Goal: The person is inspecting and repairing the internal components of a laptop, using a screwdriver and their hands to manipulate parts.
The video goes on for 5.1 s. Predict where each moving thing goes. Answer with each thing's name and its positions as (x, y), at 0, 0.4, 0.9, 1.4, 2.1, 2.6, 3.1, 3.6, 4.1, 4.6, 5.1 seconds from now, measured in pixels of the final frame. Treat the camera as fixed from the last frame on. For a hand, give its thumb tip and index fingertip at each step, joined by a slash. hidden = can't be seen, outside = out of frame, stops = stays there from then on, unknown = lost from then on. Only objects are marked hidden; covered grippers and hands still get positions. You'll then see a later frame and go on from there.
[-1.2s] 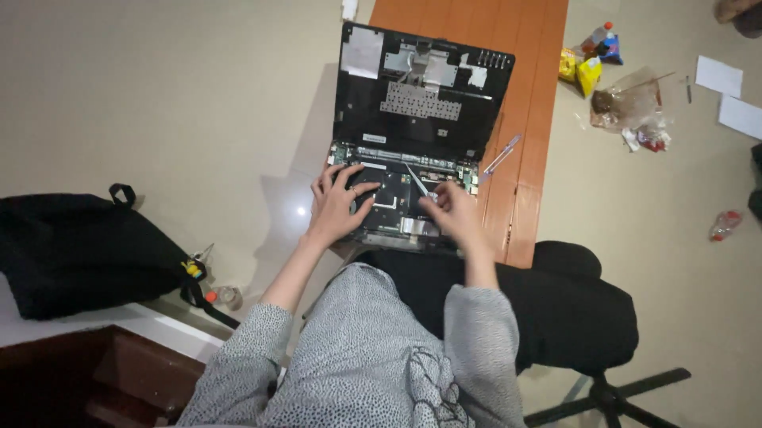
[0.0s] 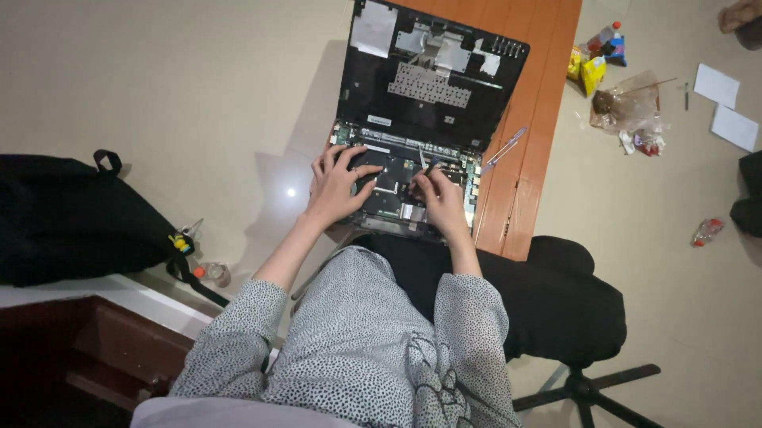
right hand: (416, 175)/(413, 177) (416, 180)/(420, 176) (410, 184)/(416, 179) (409, 183)/(416, 181) (409, 185)/(415, 184) (402, 191)/(411, 190) (402, 189)/(411, 186) (405, 195)/(403, 187) (406, 199)/(405, 192) stops

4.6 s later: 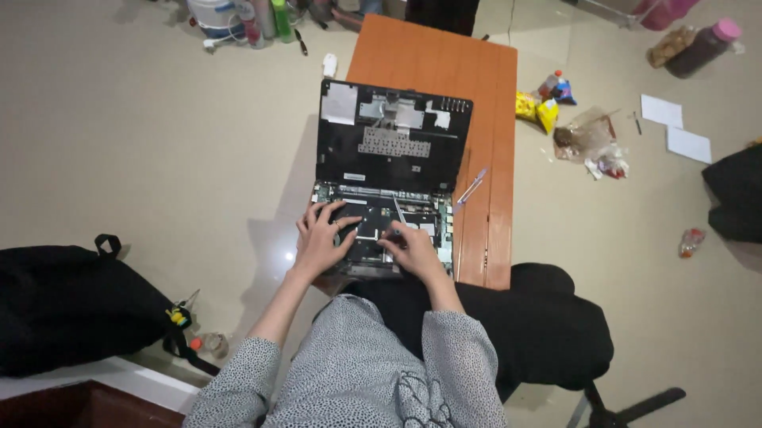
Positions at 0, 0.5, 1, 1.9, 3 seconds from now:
left hand: (353, 235)/(360, 222) (354, 234)/(360, 221) (353, 233)/(358, 223) (376, 252)/(374, 245) (382, 244)/(380, 240)

